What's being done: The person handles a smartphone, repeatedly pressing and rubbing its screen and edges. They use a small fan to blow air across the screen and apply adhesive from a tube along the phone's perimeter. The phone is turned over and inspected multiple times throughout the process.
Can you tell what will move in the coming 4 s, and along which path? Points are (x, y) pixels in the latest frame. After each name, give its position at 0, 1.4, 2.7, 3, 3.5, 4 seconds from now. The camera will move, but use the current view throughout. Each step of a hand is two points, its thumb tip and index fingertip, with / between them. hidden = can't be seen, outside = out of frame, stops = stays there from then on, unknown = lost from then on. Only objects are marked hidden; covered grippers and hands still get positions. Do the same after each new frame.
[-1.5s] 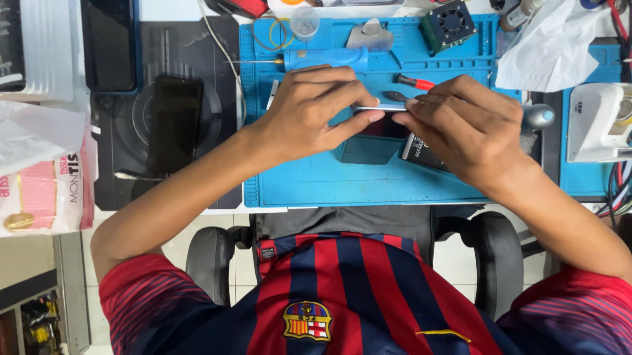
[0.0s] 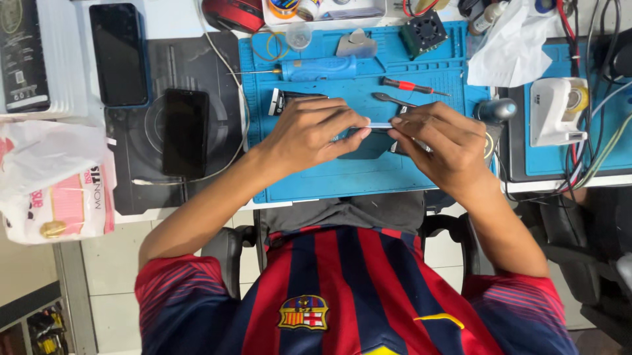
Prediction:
smartphone with light blue frame: (375, 134) (368, 122) (366, 118) (369, 116) (367, 113) (357, 113)
left hand: (365, 132)/(356, 123) (347, 145)/(359, 103) (359, 160)/(329, 61) (368, 159)/(324, 56) (361, 154)/(330, 58) (357, 142)/(328, 66)
right hand: (388, 133)/(400, 126) (389, 134)/(395, 99) (409, 114)/(395, 93) (408, 118)/(373, 114) (410, 110)/(370, 105) (387, 112)/(368, 95)

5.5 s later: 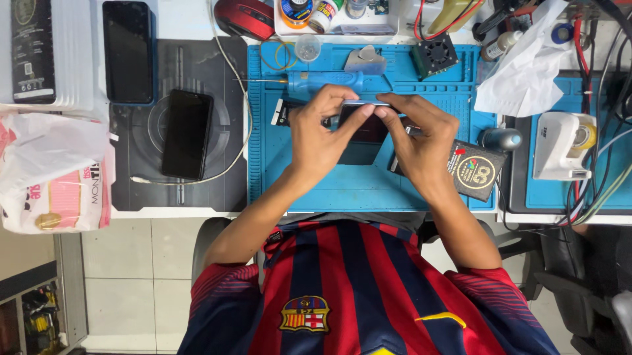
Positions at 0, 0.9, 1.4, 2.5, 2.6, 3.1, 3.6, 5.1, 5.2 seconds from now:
smartphone with light blue frame: (363, 120) (359, 118) (358, 127) (356, 143) (351, 157) (301, 149) (298, 149) (189, 147) (188, 145)
black box with gold logo: (458, 166) (458, 166) (458, 166) (458, 166) (458, 166) (434, 168) (436, 98) (319, 23) (313, 25)
left hand: (370, 107)/(355, 96) (356, 113)/(350, 102) (343, 153)/(352, 94) (346, 147)/(343, 102) (345, 154)/(353, 118) (312, 184)/(301, 113) (305, 185)/(280, 105) (128, 179)/(178, 113) (127, 177)/(177, 111)
right hand: (382, 107)/(383, 96) (380, 109)/(382, 100) (378, 147)/(389, 91) (374, 165)/(447, 72) (377, 166)/(437, 77) (430, 201)/(424, 142) (482, 122)/(494, 114) (334, 42)/(336, 7) (327, 46)/(328, 9)

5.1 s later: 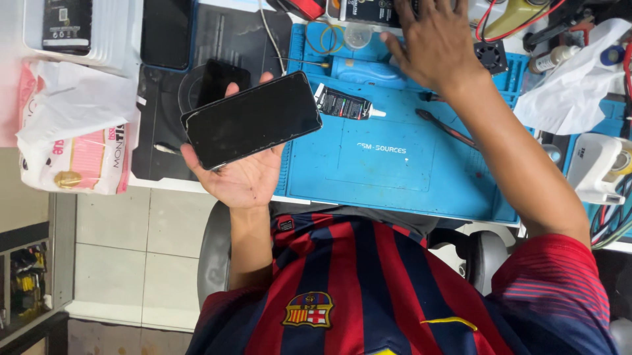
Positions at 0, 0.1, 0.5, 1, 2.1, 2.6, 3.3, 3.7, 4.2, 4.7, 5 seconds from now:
smartphone with light blue frame: (253, 120) (251, 117) (267, 105) (386, 133) (394, 145) (390, 140) (390, 140) (396, 134) (468, 109) (501, 128) (499, 117)
black box with gold logo: (380, 10) (379, 10) (394, 17) stops
black adhesive tube: (346, 105) (346, 105) (347, 104) (450, 119) (457, 110) (410, 108) (449, 92) (467, 103) (559, 141) (564, 210) (549, 205)
small white tube cap: (378, 112) (378, 112) (405, 132) (438, 157) (431, 152) (358, 135) (319, 99) (326, 104) (334, 110) stops
left hand: (178, 146)/(234, 83) (176, 143)/(233, 80) (188, 133)/(253, 69) (325, 124)/(358, 92) (372, 174)/(352, 115) (370, 128)/(364, 132) (353, 124)/(342, 91) (356, 169)/(365, 94) (464, 154)/(449, 81) (426, 138)/(495, 108) (432, 148)/(505, 112)
right hand: (392, 32)/outside (387, 34)/outside (352, 119)/(353, 98) (463, 120)/(446, 107) (453, 123)/(448, 117) (391, 119)/(399, 108) (441, 96)/(444, 87) (443, 106)/(449, 92) (544, 152)/(535, 131) (510, 194)/(531, 181) (505, 194)/(528, 187)

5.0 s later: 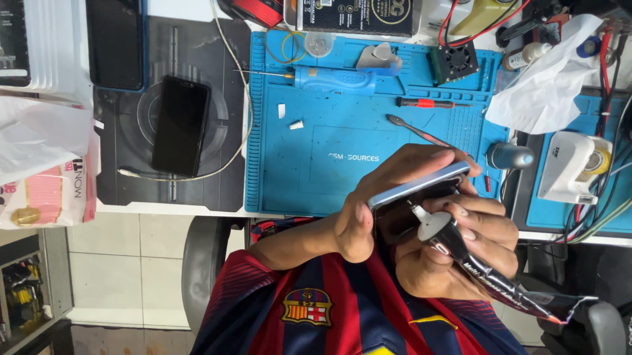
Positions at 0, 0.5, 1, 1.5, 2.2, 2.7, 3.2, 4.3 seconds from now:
smartphone with light blue frame: (415, 197) (412, 177) (409, 164) (404, 161) stops
black adhesive tube: (484, 270) (476, 259) (472, 255) (467, 257) (468, 252) (466, 254) stops
left hand: (363, 207)/(447, 157) (363, 202)/(441, 151) (357, 200)/(437, 147) (351, 209)/(430, 146) stops
right hand: (444, 250)/(473, 236) (445, 238)/(468, 229) (443, 234)/(468, 224) (438, 234)/(465, 223) (439, 231)/(467, 220) (437, 232)/(462, 221) (437, 229)/(459, 220) (433, 232)/(455, 224)

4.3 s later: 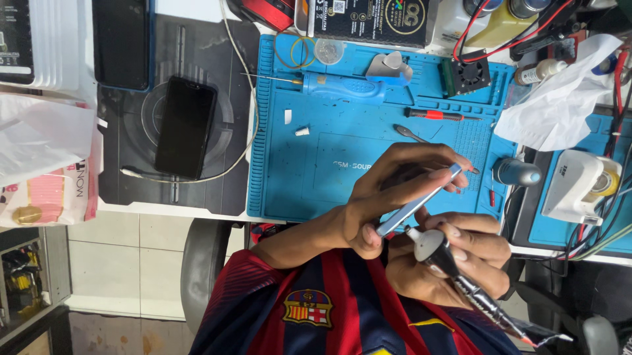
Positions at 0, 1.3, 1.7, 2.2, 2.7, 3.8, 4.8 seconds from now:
smartphone with light blue frame: (419, 201) (247, 150) (340, 188) (389, 230) (407, 211) (426, 156) (372, 134)
black adhesive tube: (471, 289) (340, 173) stops
small black and green fan: (465, 75) (465, 75) (453, 79) (492, 141) (622, 211) (535, 172) (372, 210)
left hand: (359, 233)/(447, 175) (190, 122)/(239, 91) (300, 133)/(374, 119) (352, 167)/(438, 170) (373, 130)/(463, 149) (392, 83)/(468, 110) (340, 111)/(392, 111)
right hand: (441, 260)/(463, 252) (437, 120)/(474, 89) (459, 104)/(460, 55) (489, 167)/(523, 116) (534, 209)/(620, 145) (504, 219)/(571, 108) (366, 224)/(386, 177)

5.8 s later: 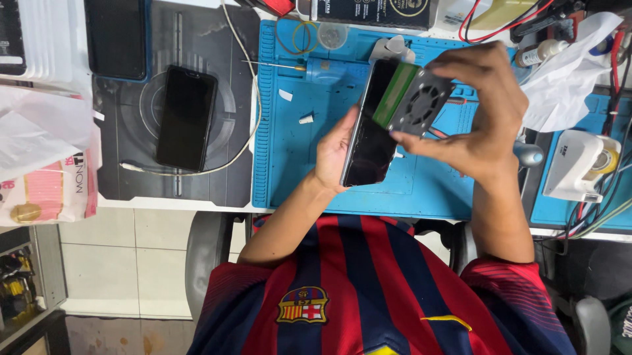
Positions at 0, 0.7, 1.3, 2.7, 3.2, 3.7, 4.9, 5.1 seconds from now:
smartphone with light blue frame: (373, 126) (382, 119) (391, 107) (376, 145) (373, 118) (386, 139) (392, 121) (376, 123)
small black and green fan: (414, 102) (382, 153) (378, 161) (420, 112) (377, 188) (465, 95) (375, 170) (372, 201)
left hand: (349, 106)/(387, 117) (351, 112)/(390, 115) (346, 124)/(384, 115) (358, 121)/(388, 103) (339, 99)/(391, 84) (359, 120)/(402, 120) (359, 114)/(403, 109) (343, 101)/(399, 85)
right hand: (389, 135)/(428, 80) (379, 177)/(393, 119) (380, 183)/(390, 122) (399, 144)/(436, 85) (388, 212)/(380, 159) (432, 129)/(485, 68) (375, 197)/(384, 145) (380, 222)/(372, 173)

